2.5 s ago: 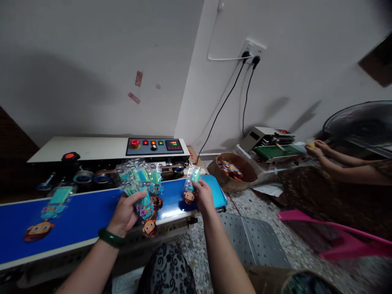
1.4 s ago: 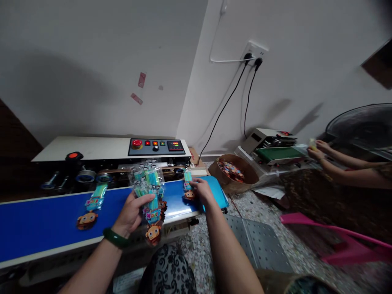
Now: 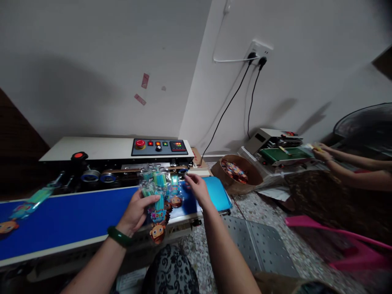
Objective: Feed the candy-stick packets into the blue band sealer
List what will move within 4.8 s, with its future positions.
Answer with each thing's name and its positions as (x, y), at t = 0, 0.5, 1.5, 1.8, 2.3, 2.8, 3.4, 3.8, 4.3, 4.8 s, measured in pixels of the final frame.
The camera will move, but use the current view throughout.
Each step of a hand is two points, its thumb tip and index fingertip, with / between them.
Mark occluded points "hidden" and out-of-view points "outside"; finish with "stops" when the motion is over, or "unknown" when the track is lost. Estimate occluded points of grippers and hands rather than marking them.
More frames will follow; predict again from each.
small bunch of candy-stick packets: (156, 204) (160, 205) (153, 201) (152, 199) (151, 195) (154, 198) (161, 203) (156, 200) (159, 203) (162, 208)
teal candy-stick packet: hidden (169, 185) (193, 190) (178, 192) (178, 192) (178, 192) hidden hidden hidden hidden
teal candy-stick packet: hidden hidden hidden hidden (176, 201) (191, 188) (138, 193) (138, 193) (138, 193) hidden
teal candy-stick packet: hidden hidden hidden hidden hidden hidden (173, 186) (193, 189) (170, 189) (170, 189)
left hand: (161, 196)/(159, 187) (165, 195)/(162, 184) (156, 190)/(152, 180) (156, 189)/(152, 179) (153, 184)/(149, 176) (157, 187)/(153, 180) (165, 191)/(162, 182) (160, 190)/(156, 182) (161, 192)/(159, 183) (167, 196)/(165, 187)
right hand: (184, 178)/(185, 176) (176, 183)/(172, 180) (193, 184)/(194, 183) (184, 179)/(186, 177) (171, 197)/(174, 190) (190, 181)/(192, 181) (177, 185)/(181, 187) (193, 182)/(195, 180) (181, 181)/(180, 178) (175, 191)/(175, 188)

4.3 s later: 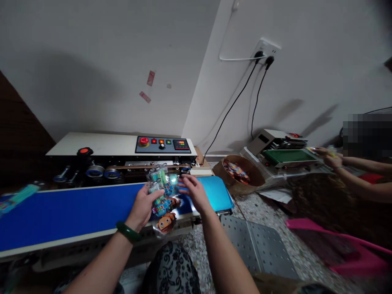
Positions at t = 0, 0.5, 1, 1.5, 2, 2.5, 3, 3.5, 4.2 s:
teal candy-stick packet: hidden (179, 193) (193, 188) (167, 183) (167, 183) (167, 183) hidden hidden hidden
teal candy-stick packet: hidden hidden hidden hidden (189, 193) (181, 188) (181, 188) (181, 188) hidden
teal candy-stick packet: hidden hidden hidden hidden hidden hidden (188, 197) (180, 191) (180, 191)
teal candy-stick packet: hidden hidden hidden hidden hidden hidden hidden (165, 211) (190, 201)
left hand: (165, 189)/(162, 181) (170, 193)/(168, 185) (165, 188)/(161, 180) (167, 189)/(164, 183) (167, 189)/(164, 185) (166, 187)/(164, 184) (163, 184)/(163, 185) (166, 184)/(169, 188) (172, 188)/(175, 190)
right hand: (184, 180)/(183, 176) (178, 189)/(178, 186) (190, 183)/(193, 182) (183, 178)/(184, 177) (189, 184)/(191, 182) (189, 176)/(190, 178) (189, 189)/(191, 187) (191, 177)/(192, 179) (189, 197)/(189, 196)

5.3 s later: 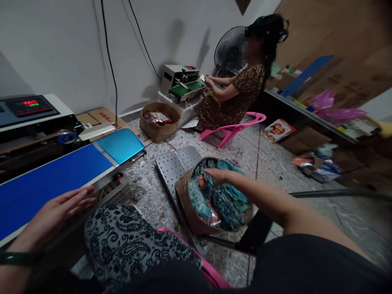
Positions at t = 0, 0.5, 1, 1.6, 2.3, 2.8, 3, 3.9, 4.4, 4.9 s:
large bunch of candy-stick packets: (201, 200) (204, 203) (207, 204) (208, 209) (208, 185) (207, 190) (208, 190) (203, 169) (137, 173) (20, 213)
right hand: (216, 189)/(203, 173) (209, 207)/(193, 182) (210, 213)/(194, 186) (212, 217)/(193, 200) (209, 184)/(200, 172) (209, 190)/(205, 174) (213, 192)/(205, 176) (213, 171)/(205, 161) (165, 165)/(160, 152) (48, 172)/(51, 158)

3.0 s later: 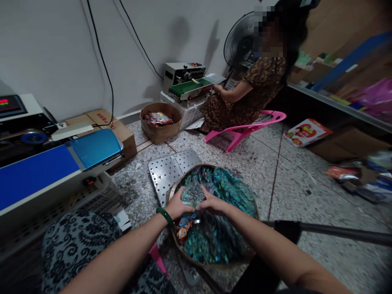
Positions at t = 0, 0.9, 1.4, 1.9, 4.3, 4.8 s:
large bunch of candy-stick packets: (190, 205) (166, 183) (30, 189) outside outside outside
left hand: (196, 210)/(190, 190) (167, 184)/(171, 168) (24, 186)/(45, 166) outside outside outside
right hand: (197, 209)/(193, 186) (187, 185)/(181, 171) (92, 177)/(101, 159) outside outside (25, 152)/(43, 147)

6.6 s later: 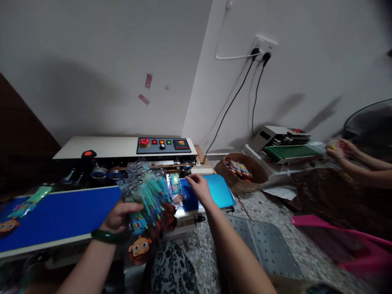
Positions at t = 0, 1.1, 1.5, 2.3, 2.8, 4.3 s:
large bunch of candy-stick packets: (147, 208) (150, 205) (147, 201) (158, 206) (153, 203) (155, 206)
teal candy-stick packet: hidden (202, 182) (192, 186) (114, 198) (114, 198) hidden
teal candy-stick packet: hidden hidden hidden (180, 188) (201, 186) (53, 204)
left hand: (144, 206)/(150, 186) (151, 200)/(153, 184) (147, 199)/(149, 182) (161, 201)/(162, 188) (152, 200)/(154, 188) (154, 202)/(156, 189)
right hand: (185, 177)/(187, 179) (201, 179)/(204, 176) (192, 180)/(194, 180) (186, 183)/(187, 185) (200, 179)/(203, 179) (199, 182)/(201, 182)

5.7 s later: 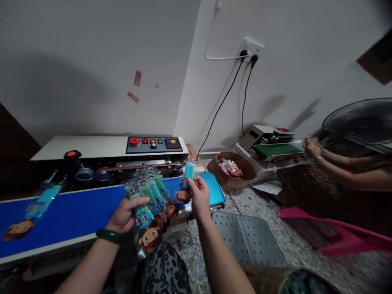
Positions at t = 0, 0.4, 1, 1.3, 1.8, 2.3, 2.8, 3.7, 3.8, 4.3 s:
teal candy-stick packet: (186, 183) (182, 184) (125, 192) (125, 192) (125, 192) hidden hidden hidden hidden hidden
teal candy-stick packet: hidden hidden (173, 185) (185, 189) (170, 188) (170, 188) (170, 188) hidden hidden hidden
teal candy-stick packet: hidden hidden hidden hidden hidden (173, 185) (180, 183) (74, 206) stops
teal candy-stick packet: hidden hidden hidden hidden hidden hidden hidden (171, 188) (174, 187) (183, 183)
left hand: (150, 200)/(151, 189) (146, 200)/(147, 191) (152, 198)/(152, 189) (149, 199)/(149, 192) (149, 200)/(149, 190) (154, 198)/(155, 190) (149, 198)/(149, 191) (157, 193)/(155, 182) (156, 194)/(154, 183) (151, 194)/(148, 180)
right hand: (187, 180)/(189, 179) (184, 178)/(186, 178) (181, 181)/(181, 182) (190, 180)/(194, 177) (180, 173)/(180, 173) (181, 179)/(176, 180) (183, 177)/(186, 178) (172, 185)/(175, 183) (176, 183)/(178, 180) (184, 176)/(187, 178)

